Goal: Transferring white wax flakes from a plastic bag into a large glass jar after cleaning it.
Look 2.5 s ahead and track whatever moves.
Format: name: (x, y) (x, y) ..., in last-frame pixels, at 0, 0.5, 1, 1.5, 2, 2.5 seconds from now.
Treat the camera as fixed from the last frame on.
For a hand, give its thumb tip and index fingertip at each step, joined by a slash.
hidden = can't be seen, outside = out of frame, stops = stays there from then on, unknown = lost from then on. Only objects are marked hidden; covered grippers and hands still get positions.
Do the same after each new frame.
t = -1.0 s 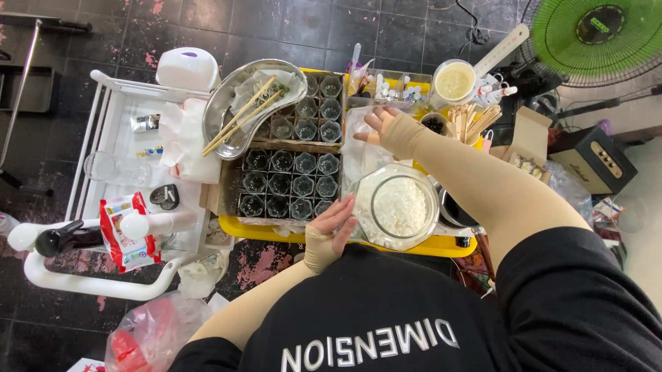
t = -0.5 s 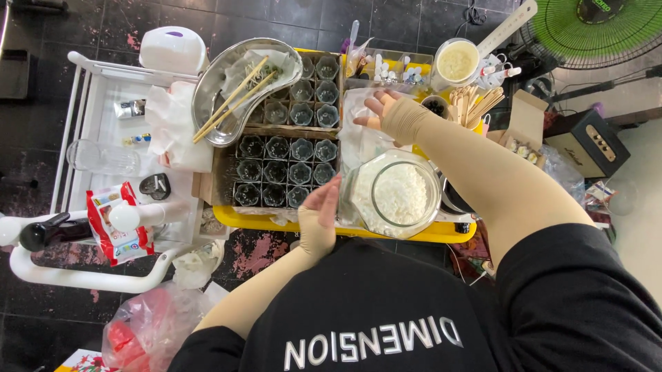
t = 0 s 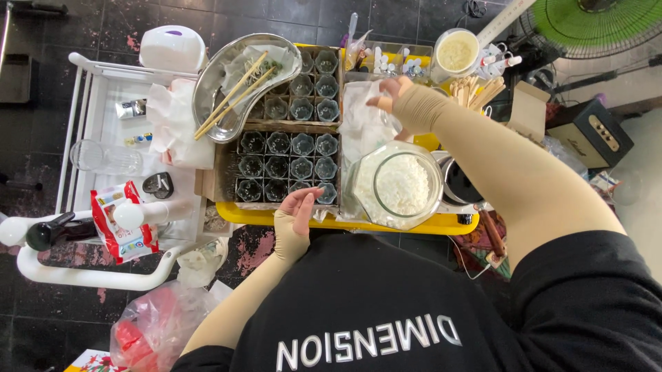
clear glass jar lid with knob: hidden (434, 91) (406, 163) (401, 172) (401, 168) (404, 163)
left hand: (309, 196)/(316, 190) (326, 175)/(331, 164) (388, 191)/(387, 133) (374, 201)/(388, 144) (369, 206)/(394, 140) (390, 208)/(380, 113)
right hand: (404, 143)/(368, 103) (451, 64)/(438, 60) (401, 189)/(430, 123) (382, 217)/(413, 138) (384, 211)/(411, 139) (398, 175)/(404, 140)

